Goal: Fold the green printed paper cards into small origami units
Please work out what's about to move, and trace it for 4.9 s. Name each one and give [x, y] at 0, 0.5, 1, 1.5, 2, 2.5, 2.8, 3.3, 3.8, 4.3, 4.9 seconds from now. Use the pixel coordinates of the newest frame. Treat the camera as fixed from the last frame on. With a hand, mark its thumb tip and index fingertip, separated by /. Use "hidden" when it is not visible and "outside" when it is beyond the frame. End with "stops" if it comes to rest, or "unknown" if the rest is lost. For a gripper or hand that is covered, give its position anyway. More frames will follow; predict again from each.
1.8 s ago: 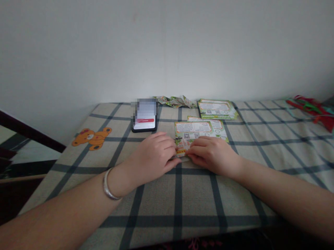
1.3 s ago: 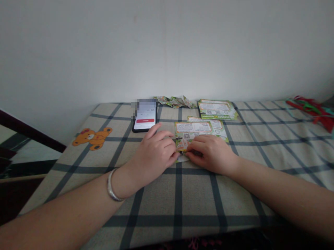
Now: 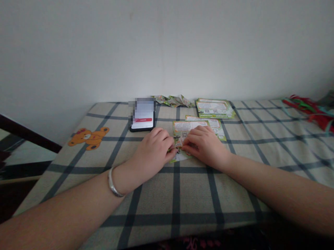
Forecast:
left hand: [176, 149]/[171, 149] [177, 152]/[177, 154] [175, 154]/[176, 155] [174, 156]/[176, 156] [167, 153]/[170, 157] [164, 155]/[167, 162] [166, 153]/[165, 160] [172, 152]/[178, 144] [175, 156]/[178, 140] [177, 160]/[178, 139] [176, 160]/[180, 141]
right hand: [182, 147]/[186, 147] [184, 146]/[186, 146] [190, 152]/[183, 154] [190, 153]/[188, 154] [199, 149]/[196, 153] [205, 147]/[199, 152] [206, 147]/[199, 153] [194, 149]/[189, 142] [193, 149]/[185, 145] [190, 151]/[188, 151] [189, 149]/[187, 143]

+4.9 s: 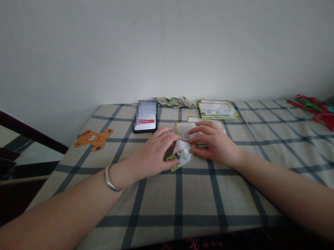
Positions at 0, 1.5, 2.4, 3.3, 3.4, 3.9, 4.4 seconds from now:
folded green printed paper: [181, 154] [185, 148] [184, 148] [184, 153] [184, 153] [185, 152] [184, 149]
left hand: [179, 161]/[183, 142] [183, 163]/[182, 153] [177, 155]/[180, 154] [178, 159]/[182, 158] [181, 164]/[180, 159] [180, 165]/[181, 158] [180, 160]/[179, 156]
right hand: [192, 150]/[190, 144] [195, 148]/[194, 148] [194, 150]/[188, 149] [191, 159]/[191, 157] [191, 159]/[190, 157] [196, 154]/[195, 154] [194, 157]/[195, 158]

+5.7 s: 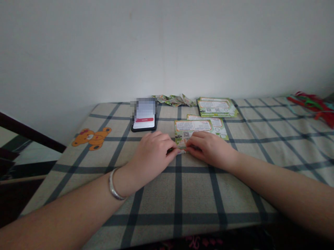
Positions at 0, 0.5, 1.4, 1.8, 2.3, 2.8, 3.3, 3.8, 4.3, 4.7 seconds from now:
folded green printed paper: [181, 150] [181, 148] [185, 146] stops
left hand: [178, 151]/[173, 153] [178, 151]/[172, 152] [179, 154]/[183, 151] [177, 156]/[185, 153] [178, 155]/[184, 154] [176, 157]/[181, 155] [173, 156]/[178, 156] [167, 156]/[173, 158] [167, 155]/[169, 161] [168, 154]/[168, 159]
right hand: [187, 149]/[188, 149] [187, 148]/[189, 149] [193, 148]/[189, 148] [199, 148]/[192, 152] [195, 153]/[190, 155] [197, 152]/[197, 156] [201, 152]/[198, 155] [207, 151]/[204, 156] [209, 150]/[205, 156] [211, 148]/[206, 154]

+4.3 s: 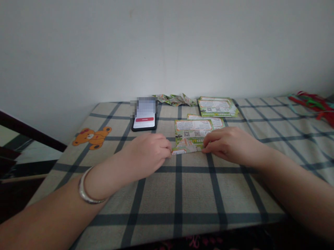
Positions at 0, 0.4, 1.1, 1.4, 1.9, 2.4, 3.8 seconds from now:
folded green printed paper: [187, 146] [186, 145] [185, 146] [182, 149] [181, 151] [184, 145] [190, 144]
left hand: [167, 154]/[169, 161] [168, 154]/[168, 159] [177, 154]/[183, 140] [178, 155]/[183, 138] [180, 155]/[184, 150] [182, 149]/[183, 147] [185, 151]/[184, 154]
right hand: [210, 149]/[205, 155] [211, 147]/[206, 153] [197, 151]/[193, 145] [194, 153]/[189, 147] [196, 148]/[193, 147] stops

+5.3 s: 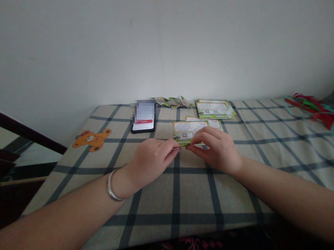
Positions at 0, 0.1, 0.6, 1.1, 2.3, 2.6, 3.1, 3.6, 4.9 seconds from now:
folded green printed paper: [182, 147] [182, 147] [182, 150] [181, 143] [181, 138] [180, 138] [181, 136] [181, 134] [181, 146]
left hand: [178, 150]/[177, 148] [177, 150]/[177, 148] [181, 152]/[175, 154] [174, 145]/[169, 149] [174, 145]/[177, 144] [175, 147]/[178, 146] [175, 148]/[182, 138] [170, 145]/[182, 136] [179, 150]/[177, 148]
right hand: [188, 147]/[193, 145] [188, 147]/[191, 142] [189, 151]/[187, 154] [193, 146]/[191, 147] [193, 139]/[188, 140] [187, 149]/[178, 143] [184, 154]/[182, 137] [195, 140]/[191, 140] [190, 143]/[187, 145]

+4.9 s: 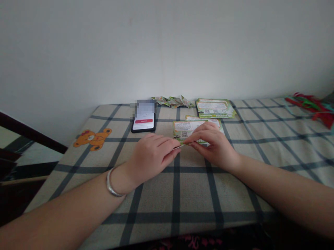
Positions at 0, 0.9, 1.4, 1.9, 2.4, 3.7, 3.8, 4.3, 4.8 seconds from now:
left hand: [179, 149]/[177, 147] [178, 148]/[174, 148] [175, 150]/[179, 153] [178, 154]/[179, 156] [179, 154]/[177, 158] [177, 152]/[177, 155] [179, 153]/[177, 153] [179, 148]/[178, 144] [173, 144]/[173, 147]
right hand: [190, 142]/[187, 144] [190, 146]/[187, 145] [190, 147]/[187, 146] [191, 148]/[188, 147] [189, 149]/[189, 147] [188, 149]/[189, 146] [187, 148]/[187, 136] [188, 145]/[183, 146] [190, 141]/[185, 144]

